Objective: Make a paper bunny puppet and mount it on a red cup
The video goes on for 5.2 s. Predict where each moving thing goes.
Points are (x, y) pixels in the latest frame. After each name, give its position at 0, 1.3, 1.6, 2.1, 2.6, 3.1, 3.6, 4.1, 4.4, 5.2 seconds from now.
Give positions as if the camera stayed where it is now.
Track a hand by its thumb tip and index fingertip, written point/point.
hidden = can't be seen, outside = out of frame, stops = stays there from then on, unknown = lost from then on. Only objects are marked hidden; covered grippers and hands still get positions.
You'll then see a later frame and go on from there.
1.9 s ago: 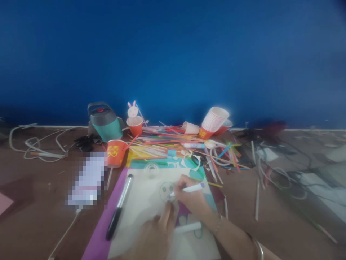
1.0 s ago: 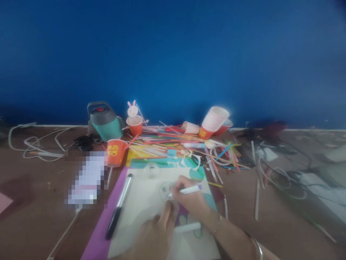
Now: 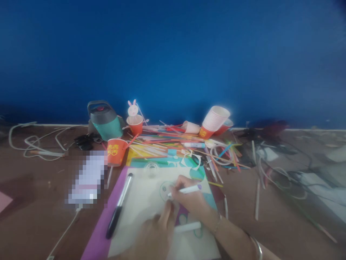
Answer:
white marker with purple end: (185, 191) (186, 190) (186, 190) (186, 190) (191, 184) (195, 183) (192, 188) (191, 188) (190, 189) (187, 191)
right hand: (173, 188)/(179, 192) (174, 188)/(179, 193) (173, 188)/(179, 193) (174, 188)/(180, 193) (179, 181)/(185, 188) (181, 179)/(189, 186) (181, 185)/(188, 189) (181, 186)/(187, 190) (180, 188)/(186, 191) (175, 189)/(181, 194)

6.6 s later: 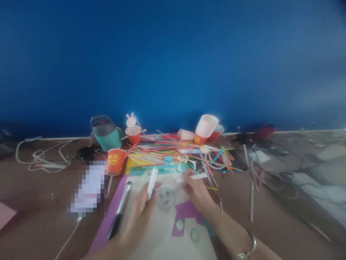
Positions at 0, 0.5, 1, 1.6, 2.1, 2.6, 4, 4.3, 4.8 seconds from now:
white marker with purple end: (194, 178) (192, 181) (185, 186) (183, 189) (159, 164) (148, 154) (158, 157) (160, 150) (164, 145)
white marker with teal end: (152, 183) (156, 183) (161, 190) (167, 197) (144, 169) (143, 153) (156, 157) (158, 150) (160, 145)
left hand: (156, 190)/(158, 185) (161, 190)/(164, 185) (168, 198)/(173, 195) (167, 203)/(170, 202) (153, 177)/(152, 191) (139, 161)/(139, 160) (150, 162)/(151, 159) (153, 157)/(153, 156) (157, 151)/(158, 150)
right hand: (182, 175)/(188, 182) (182, 176)/(183, 184) (173, 186)/(177, 191) (170, 191)/(174, 195) (191, 167)/(185, 174) (186, 168)/(187, 174) (196, 161)/(195, 168) stops

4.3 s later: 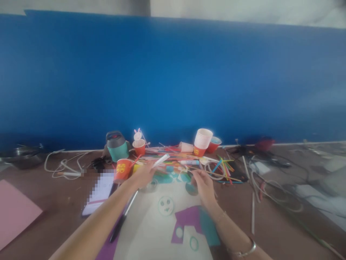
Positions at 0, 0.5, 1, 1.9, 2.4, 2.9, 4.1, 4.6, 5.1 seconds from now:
white marker with purple end: (162, 160) (166, 156) (159, 168) hidden hidden hidden hidden hidden hidden
white marker with teal end: (160, 160) (162, 157) (159, 172) (161, 173) (156, 174) stops
left hand: (156, 167)/(156, 167) (159, 162)/(160, 161) (152, 172)/(159, 167) (155, 175)/(160, 174) outside/(185, 247) (178, 247)/(180, 241) (175, 242)/(179, 233) (174, 239)/(178, 232) (173, 238)/(177, 223)
right hand: (193, 170)/(192, 177) (192, 170)/(192, 177) (191, 171)/(192, 179) (200, 172)/(197, 173) (204, 172)/(199, 171) (211, 171)/(207, 169) (195, 176)/(191, 176) (197, 177)/(189, 173) (194, 175)/(189, 173)

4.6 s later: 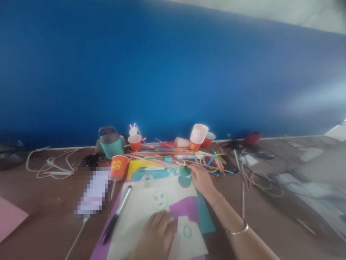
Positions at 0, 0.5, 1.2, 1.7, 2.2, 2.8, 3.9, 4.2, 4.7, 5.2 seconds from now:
white marker with teal end: (154, 169) (154, 169) (154, 169) (154, 169) (154, 169) (154, 169) (154, 169) (181, 173) (182, 178) (198, 174)
left hand: (173, 231)/(177, 224) (172, 229)/(175, 216) (174, 229)/(175, 228) (177, 237)/(177, 238) outside (168, 228)/(171, 224) (168, 227)/(172, 222) (171, 227)/(174, 216) (173, 235)/(177, 220) (172, 231)/(177, 219)
right hand: (193, 171)/(186, 167) (190, 169)/(186, 168) (154, 171)/(150, 172) (167, 162)/(164, 162) (170, 171)/(168, 175) (163, 174)/(163, 171) (177, 172)/(163, 163) (182, 164)/(176, 160) (173, 177)/(179, 177) (185, 166)/(182, 173)

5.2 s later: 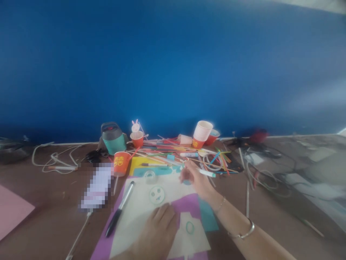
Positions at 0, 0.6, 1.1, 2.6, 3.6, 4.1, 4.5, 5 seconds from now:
white marker with teal end: (202, 172) (209, 168) (207, 172) (200, 193) (194, 188) (196, 179) (195, 181) (197, 188)
cream paper sheet with cutouts: (147, 209) (147, 209) (147, 209) (145, 205) (146, 201) (149, 190) (147, 185) (147, 183)
left hand: (174, 228)/(179, 216) (186, 247)/(184, 236) (179, 243)/(183, 235) (178, 233)/(181, 217) (172, 219)/(178, 203) (171, 206)/(180, 193) (167, 200)/(174, 192) (167, 202)/(175, 202)
right hand: (188, 163)/(185, 170) (200, 162)/(201, 165) (193, 168)/(195, 171) (184, 184)/(181, 194) (181, 183)/(184, 188) (183, 176)/(185, 181) (181, 179)/(184, 183) (183, 187)/(191, 191)

